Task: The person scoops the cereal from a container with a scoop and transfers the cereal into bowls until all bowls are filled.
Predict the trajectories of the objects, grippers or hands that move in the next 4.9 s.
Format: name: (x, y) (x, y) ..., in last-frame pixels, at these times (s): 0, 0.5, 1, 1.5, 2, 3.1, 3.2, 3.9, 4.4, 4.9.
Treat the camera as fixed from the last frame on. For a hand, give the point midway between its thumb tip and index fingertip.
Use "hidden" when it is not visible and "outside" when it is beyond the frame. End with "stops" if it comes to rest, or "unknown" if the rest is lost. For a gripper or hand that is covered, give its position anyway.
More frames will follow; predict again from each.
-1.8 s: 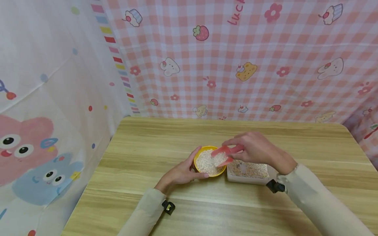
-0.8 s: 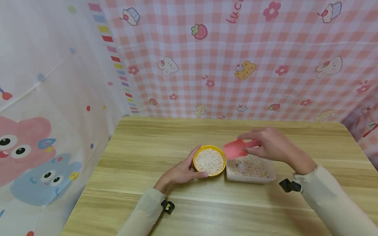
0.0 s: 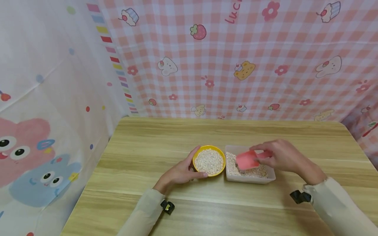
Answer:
pink plastic scoop: (251, 159) (253, 164) (251, 167) (248, 167) (246, 167) (240, 158) (240, 159) (244, 163) stops
left hand: (202, 157) (202, 157) (201, 156) (203, 152) (225, 161) stops
right hand: (249, 154) (251, 159) (248, 161) (245, 162) (243, 162) (239, 153) (238, 153) (241, 158) stops

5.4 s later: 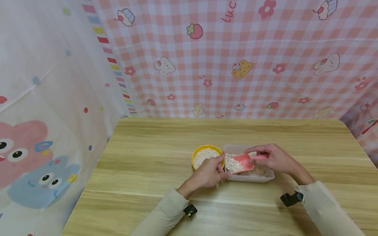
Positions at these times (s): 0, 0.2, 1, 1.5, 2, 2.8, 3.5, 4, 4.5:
pink plastic scoop: (245, 162) (245, 162) (246, 160) (246, 159) (247, 158) (246, 158) (246, 158) (245, 156) (238, 151)
left hand: (225, 161) (225, 161) (225, 161) (210, 156) (197, 155) (201, 157) stops
right hand: (244, 156) (244, 156) (246, 154) (247, 152) (247, 152) (247, 152) (247, 152) (246, 150) (239, 146)

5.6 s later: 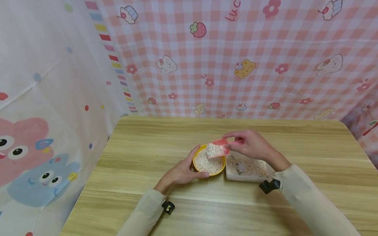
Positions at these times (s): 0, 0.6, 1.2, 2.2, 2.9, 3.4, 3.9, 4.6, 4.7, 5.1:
pink plastic scoop: (222, 147) (218, 147) (223, 145) (231, 148) (248, 150) (253, 160) (250, 167) (246, 167) (245, 167) (243, 161)
right hand: (221, 142) (219, 140) (223, 139) (228, 144) (246, 146) (251, 155) (247, 160) (243, 162) (242, 162) (244, 157)

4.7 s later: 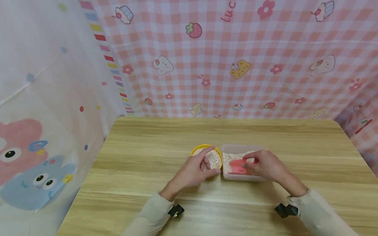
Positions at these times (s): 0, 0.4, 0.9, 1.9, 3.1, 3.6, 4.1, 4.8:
pink plastic scoop: (242, 166) (239, 161) (239, 159) (238, 160) (243, 159) stops
left hand: (216, 157) (224, 160) (224, 160) (223, 161) (224, 161) (221, 159) (204, 156) (197, 157)
right hand: (239, 161) (240, 157) (239, 154) (238, 153) (242, 153) (243, 152) stops

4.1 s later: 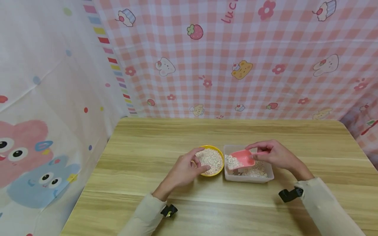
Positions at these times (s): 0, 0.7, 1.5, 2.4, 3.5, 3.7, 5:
pink plastic scoop: (246, 159) (246, 157) (241, 153) (223, 152) (214, 152) (214, 151) (239, 147)
right hand: (245, 152) (246, 150) (240, 147) (224, 146) (213, 146) (212, 146) (239, 142)

